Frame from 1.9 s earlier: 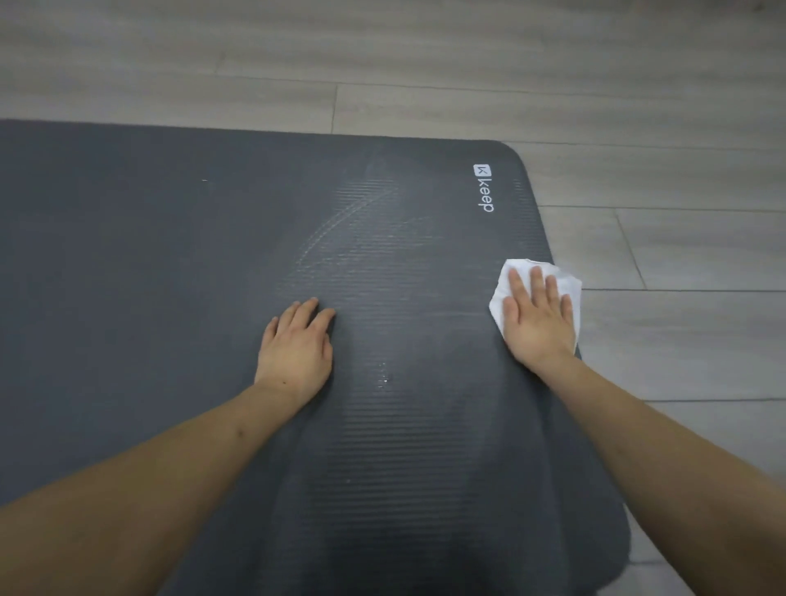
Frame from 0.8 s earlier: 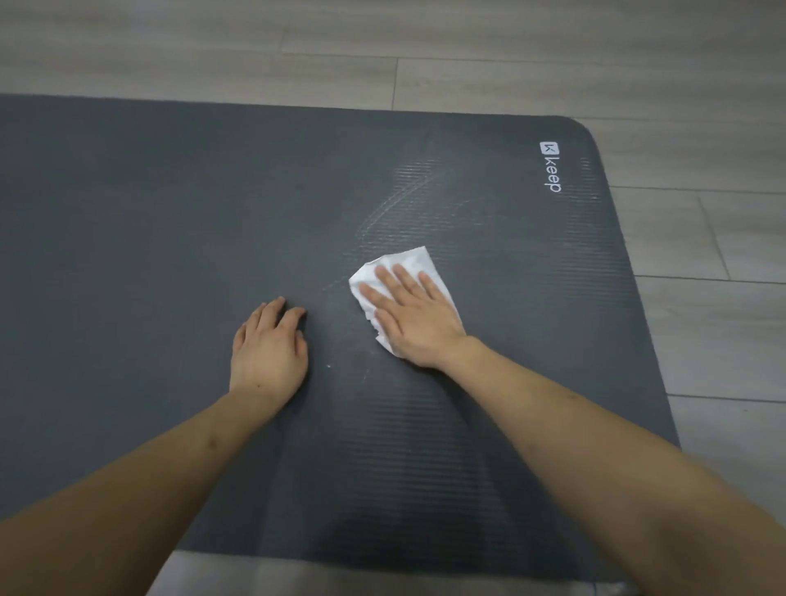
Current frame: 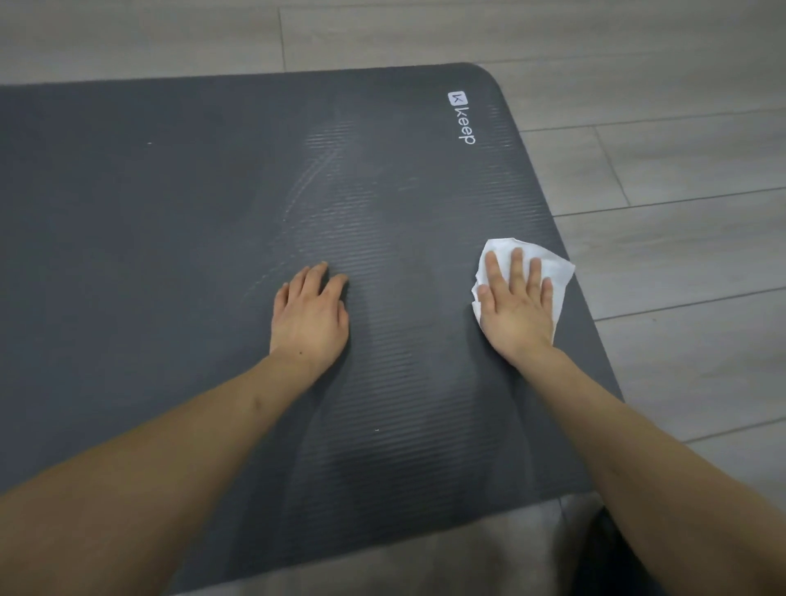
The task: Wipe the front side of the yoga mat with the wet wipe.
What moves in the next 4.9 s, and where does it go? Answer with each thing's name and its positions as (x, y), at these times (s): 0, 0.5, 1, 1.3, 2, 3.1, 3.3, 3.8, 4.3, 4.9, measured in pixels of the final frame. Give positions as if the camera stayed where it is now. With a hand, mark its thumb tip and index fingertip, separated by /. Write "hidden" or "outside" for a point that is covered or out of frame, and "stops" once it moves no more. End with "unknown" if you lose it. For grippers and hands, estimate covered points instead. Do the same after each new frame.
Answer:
white wet wipe: (522, 288) (248, 319) (368, 293) (550, 292) (415, 305) (578, 352) (503, 346) (313, 327) (320, 331) (344, 341)
left hand: (333, 304)/(338, 281) (163, 350)/(163, 324) (237, 349)/(239, 322) (357, 334)/(360, 303) (226, 382)/(223, 352) (406, 331)/(413, 308) (350, 339)/(357, 314) (145, 401)/(143, 374) (167, 395)/(164, 366) (314, 323)/(290, 289)
right hand: (485, 285)/(494, 254) (222, 352)/(203, 320) (345, 305)/(332, 271) (526, 290)/(531, 258) (384, 311)/(380, 273) (550, 350)/(560, 314) (472, 350)/(479, 309) (274, 351)/(267, 311) (310, 336)/(281, 303) (355, 338)/(358, 347)

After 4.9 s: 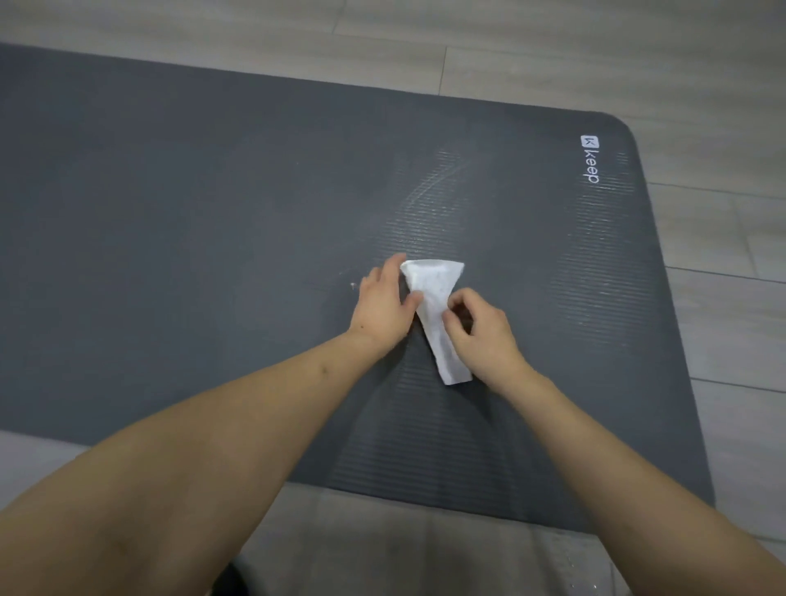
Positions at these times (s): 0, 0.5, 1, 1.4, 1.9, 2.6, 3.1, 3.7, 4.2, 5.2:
white wet wipe: (438, 315) (467, 286) (454, 280) (448, 281) (456, 277) (442, 305) (451, 305) (371, 304) (648, 360) (415, 346)
left hand: (417, 291)/(404, 258) (446, 257)/(458, 277) (434, 275)/(431, 285) (409, 265)/(417, 274) (411, 251)/(421, 269) (412, 325)/(407, 303) (322, 305)/(325, 291) (291, 305)/(295, 289) (464, 309)/(472, 294) (331, 326)/(335, 307)
right hand: (449, 313)/(451, 321) (481, 260)/(481, 261) (488, 263)/(490, 245) (478, 270)/(464, 247) (482, 269)/(482, 239) (482, 303)/(484, 274) (423, 301)/(438, 269) (345, 310)/(342, 277) (626, 346)/(639, 319) (389, 355)/(382, 320)

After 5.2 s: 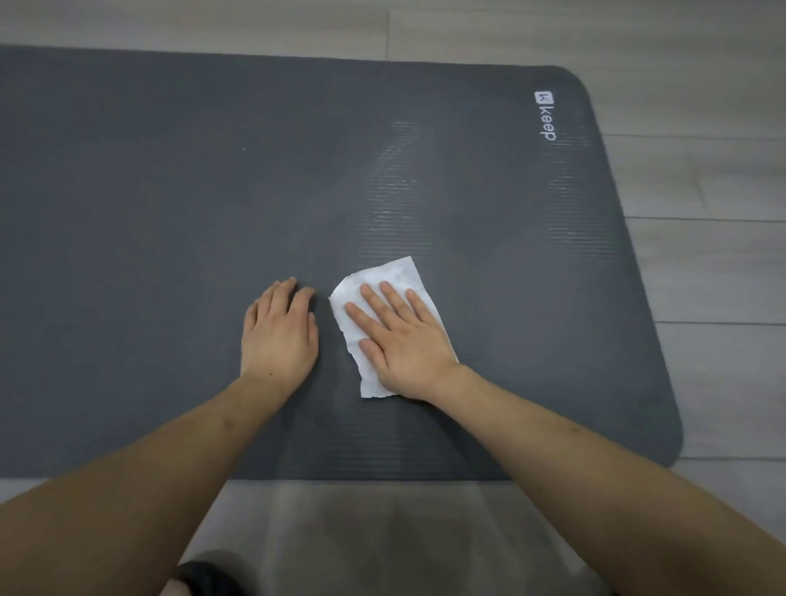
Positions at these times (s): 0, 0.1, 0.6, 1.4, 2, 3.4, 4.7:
white wet wipe: (392, 327) (445, 324) (626, 379) (352, 345) (627, 370) (389, 388) (381, 381)
left hand: (303, 317)/(305, 297) (344, 309)/(345, 291) (468, 323)/(470, 303) (255, 352)/(255, 332) (484, 329)/(488, 311) (312, 330)/(317, 310) (265, 352)/(265, 321)
right hand: (366, 340)/(355, 305) (421, 332)/(413, 296) (599, 366)/(617, 332) (322, 362)/(315, 321) (601, 359)/(611, 325) (362, 403)/(347, 366) (347, 394)/(344, 348)

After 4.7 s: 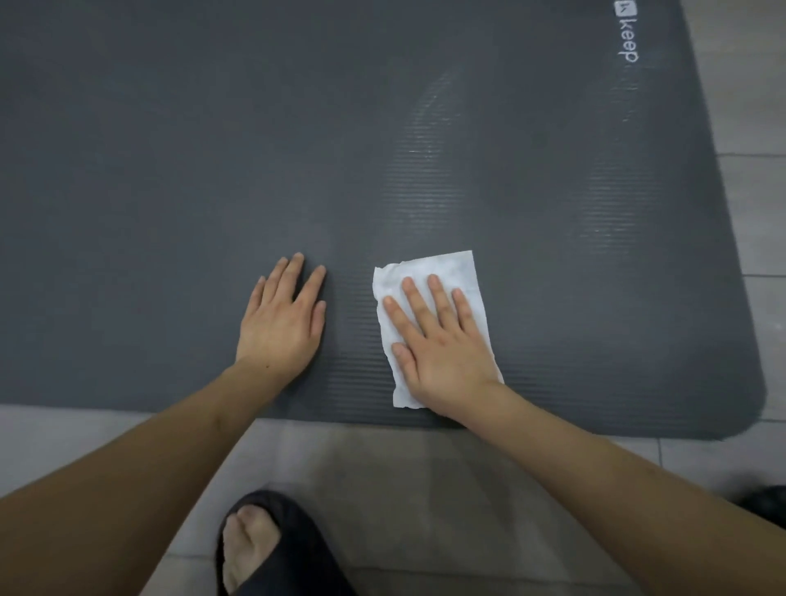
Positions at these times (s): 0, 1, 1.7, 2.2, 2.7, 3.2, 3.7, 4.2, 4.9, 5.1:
white wet wipe: (435, 331) (662, 353) (481, 185) (475, 87) (472, 6) (469, 31) (456, 3) (640, 2) (484, 13) (504, 1)
left hand: (316, 300)/(313, 269) (505, 234)/(511, 211) (377, 138)/(377, 124) (392, 21)/(401, 15) (388, 18)/outside (391, 19)/outside (414, 22)/outside (415, 29)/outside stops
right hand: (400, 343)/(395, 297) (625, 342)/(643, 303) (451, 184)/(446, 152) (447, 78)/(444, 49) outside (443, 30)/(446, 2) outside outside (459, 9)/outside outside

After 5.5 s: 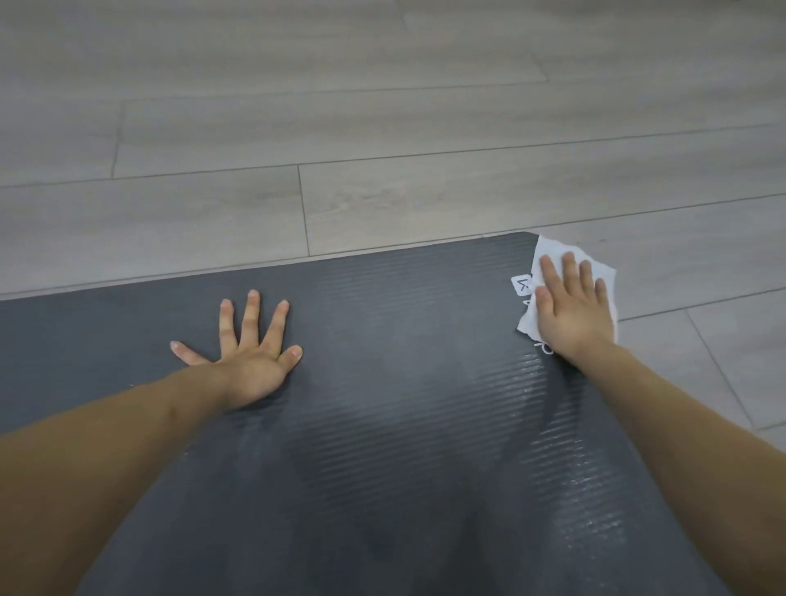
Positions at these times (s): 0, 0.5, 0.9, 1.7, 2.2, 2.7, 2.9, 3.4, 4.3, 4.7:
white wet wipe: (570, 292) (367, 351) (396, 336) (437, 338) (345, 485) (577, 359) (576, 363) (351, 527) (364, 306) (508, 281)
left hand: (299, 345)/(286, 305) (293, 343)/(290, 305) (288, 345)/(289, 305) (287, 344)/(288, 305) (281, 346)/(288, 307) (285, 343)/(287, 306) (286, 342)/(287, 305) (287, 344)/(289, 308) (220, 339)/(220, 307) (222, 347)/(226, 305)
right hand: (544, 288)/(549, 260) (335, 365)/(320, 326) (379, 352)/(357, 323) (406, 339)/(402, 300) (331, 512)/(294, 484) (556, 346)/(558, 313) (548, 350)/(563, 319) (323, 558)/(295, 514) (334, 305)/(329, 272) (476, 271)/(484, 243)

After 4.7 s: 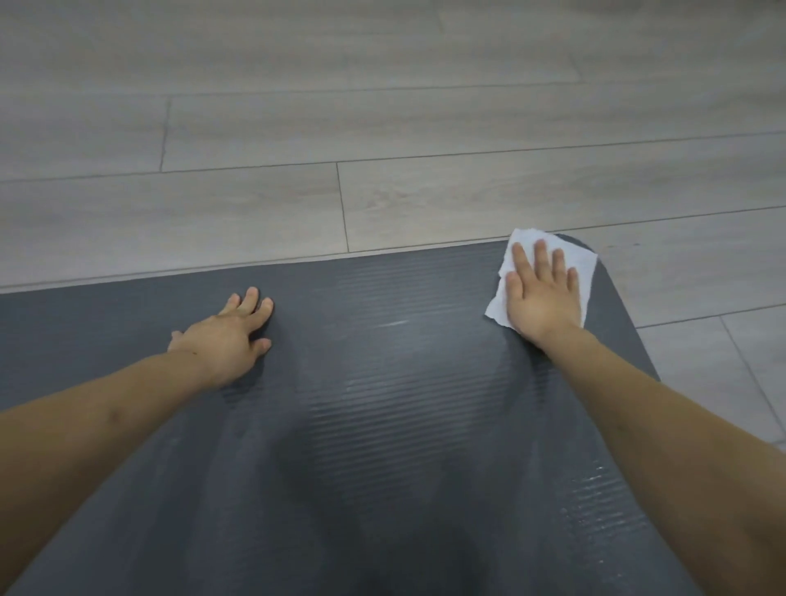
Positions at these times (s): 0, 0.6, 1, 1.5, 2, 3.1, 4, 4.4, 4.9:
white wet wipe: (543, 283) (503, 330) (473, 348) (384, 360) (365, 388) (549, 287) (449, 372) (509, 392) (388, 464)
left hand: (264, 338)/(267, 298) (265, 336)/(270, 299) (265, 338)/(269, 301) (266, 336)/(269, 297) (264, 337)/(268, 298) (267, 335)/(273, 299) (258, 368)/(262, 340) (261, 449)/(266, 415) (292, 507)/(297, 462)
right hand: (512, 272)/(519, 244) (487, 324)/(487, 304) (462, 341)/(458, 321) (362, 360)/(355, 327) (343, 385)/(339, 347) (533, 277)/(540, 260) (422, 367)/(432, 330) (489, 389)/(491, 355) (358, 468)/(354, 417)

